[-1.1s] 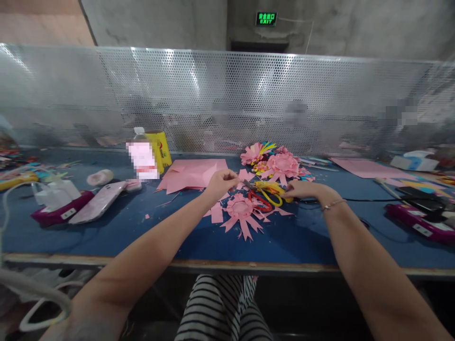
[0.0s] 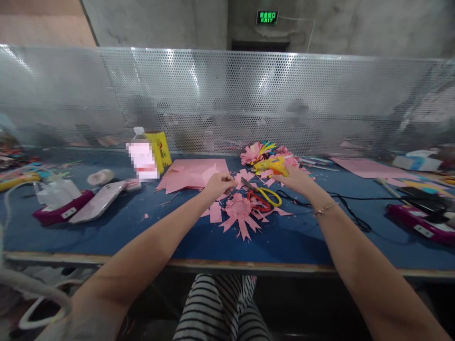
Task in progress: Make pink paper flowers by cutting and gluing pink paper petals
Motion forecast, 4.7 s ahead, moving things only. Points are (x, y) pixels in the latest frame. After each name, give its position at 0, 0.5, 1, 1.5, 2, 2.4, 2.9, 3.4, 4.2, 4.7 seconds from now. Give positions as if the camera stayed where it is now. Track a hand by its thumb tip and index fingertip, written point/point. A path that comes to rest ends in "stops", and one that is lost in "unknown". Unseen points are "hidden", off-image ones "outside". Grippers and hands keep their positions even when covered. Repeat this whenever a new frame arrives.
pink paper flower with notched petals: (240, 209) (240, 209) (240, 209) (240, 209) (240, 209) (240, 209) (240, 209) (239, 207) (238, 185) (239, 185)
small pink paper petal: (237, 180) (239, 180) (238, 179) (238, 179) (239, 179) (244, 181) (244, 181) (255, 177) (251, 179) hidden
yellow hot glue gun: (274, 166) (268, 163) (267, 163) (268, 164) (278, 183) (291, 190) stops
left hand: (239, 183)/(234, 185) (239, 185)/(237, 185) (240, 184)/(237, 186) (239, 183)/(236, 185) (241, 183)/(237, 184) (245, 185)/(240, 186) (246, 185)/(240, 184) (237, 196)/(239, 195) (235, 173)/(230, 175) (236, 175)/(232, 176)
right hand: (273, 176)/(272, 172) (270, 174)/(278, 161) (272, 174)/(277, 161) (273, 174)/(278, 160) (277, 188)/(276, 181) (246, 185)/(248, 182) (248, 181)/(252, 182) (257, 177)/(263, 177) (254, 180)/(256, 177) (250, 181)/(253, 178)

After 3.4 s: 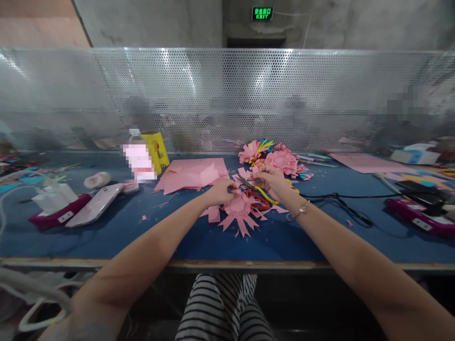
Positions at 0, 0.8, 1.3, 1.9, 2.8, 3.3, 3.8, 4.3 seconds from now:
pink paper flower with notched petals: (237, 206) (236, 184) (237, 184) (236, 184) (239, 183) (237, 176) (238, 175) (237, 172)
left hand: (236, 195)/(237, 194) (233, 172)/(228, 174) (234, 174)/(230, 175) (233, 173)/(229, 174) (234, 181)/(231, 171) (230, 179)/(231, 179) (228, 178)/(230, 179) (227, 177)/(229, 178)
right hand: (255, 176)/(261, 175) (251, 178)/(254, 175) (247, 180)/(250, 176) (248, 185)/(249, 176) (247, 185)/(246, 177) (248, 185)/(244, 184) stops

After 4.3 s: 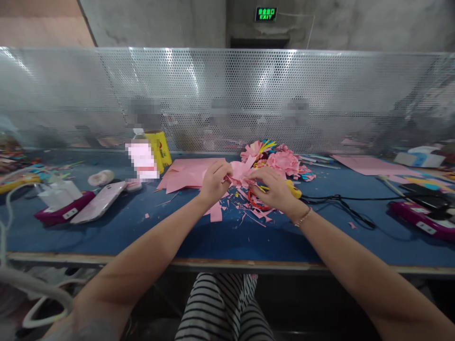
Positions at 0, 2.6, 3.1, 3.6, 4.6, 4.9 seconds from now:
pink and blue paper flower: (289, 165) (302, 171) hidden hidden (295, 167) (291, 174)
right hand: (253, 186)/(246, 181) (313, 172)/(308, 170) unknown

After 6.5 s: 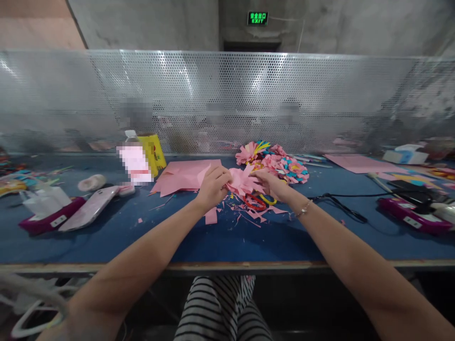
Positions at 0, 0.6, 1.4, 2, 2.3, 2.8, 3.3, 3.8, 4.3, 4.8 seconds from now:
left hand: (227, 182)/(230, 185) (226, 182)/(228, 184) (233, 180)/(230, 177) (229, 183)/(230, 183) (234, 184)/(232, 185) (236, 181)/(234, 180) (237, 184)/(235, 182) (235, 182)/(234, 181) (229, 185)/(233, 185) (226, 183)/(233, 185)
right hand: (255, 175)/(249, 177) (253, 176)/(251, 177) (255, 174)/(255, 167) (248, 181)/(246, 171) (246, 180)/(241, 175) (246, 179)/(241, 182) (248, 183)/(247, 188) (245, 182)/(243, 184) (244, 188)/(242, 185) (247, 189)/(240, 184)

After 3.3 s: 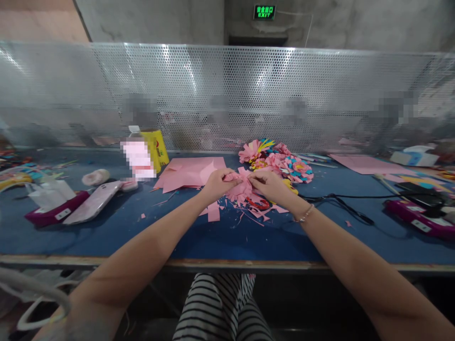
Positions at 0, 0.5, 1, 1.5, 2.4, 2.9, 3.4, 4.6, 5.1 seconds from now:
pink paper flower with notched petals: (240, 184) (240, 182) (241, 175) (240, 172) (240, 176) (242, 177) (249, 169) (233, 205) (233, 205)
red-handled scissors: (259, 201) (259, 201) (259, 201) (259, 201) (259, 201) (259, 201) (259, 201) (251, 198) (251, 194)
left hand: (241, 181)/(238, 180) (239, 180)/(238, 179) (233, 182)/(237, 183) (229, 180)/(237, 182) (233, 181)/(237, 182) (234, 179)/(236, 179) (227, 164)/(225, 159) (224, 194)/(218, 188) (215, 195)/(221, 186)
right hand: (251, 180)/(251, 186) (249, 180)/(247, 182) (248, 186)/(246, 183) (250, 187)/(244, 181) (245, 190)/(244, 183) (245, 187)/(246, 176) (258, 171)/(262, 166) (251, 191)/(251, 191) (259, 198)/(255, 195)

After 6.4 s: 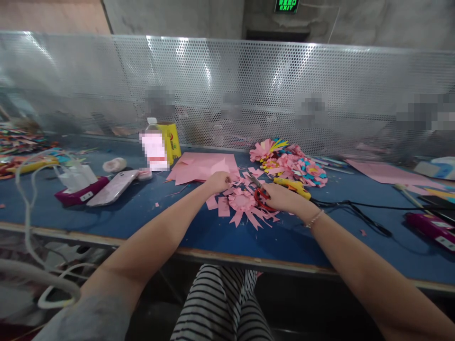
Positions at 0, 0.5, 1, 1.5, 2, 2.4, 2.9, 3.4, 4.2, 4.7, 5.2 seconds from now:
pink paper strip: hidden hidden hidden hidden hidden hidden hidden hidden (254, 172) (255, 175) (241, 159)
small pink paper rectangle: (224, 207) (224, 207) (224, 207) (224, 207) (224, 206) (225, 195) (219, 193) stops
left hand: (228, 184)/(232, 183) (225, 183)/(228, 183) (227, 186)/(229, 183) (223, 205)/(221, 199) (219, 201)/(221, 197) (222, 188)/(226, 186) (215, 189)/(224, 183) (219, 188)/(226, 185) (220, 185)/(226, 181) (225, 181)/(230, 178) (241, 172)/(241, 174)
right hand: (270, 199)/(264, 196) (270, 199)/(265, 196) (270, 199)/(265, 197) (269, 199)/(264, 196) (271, 198)/(266, 193) (269, 198)/(269, 193) (253, 191)/(256, 192) (257, 194)/(257, 193) (264, 177)/(258, 174) (263, 179)/(257, 174) (260, 180)/(251, 166)

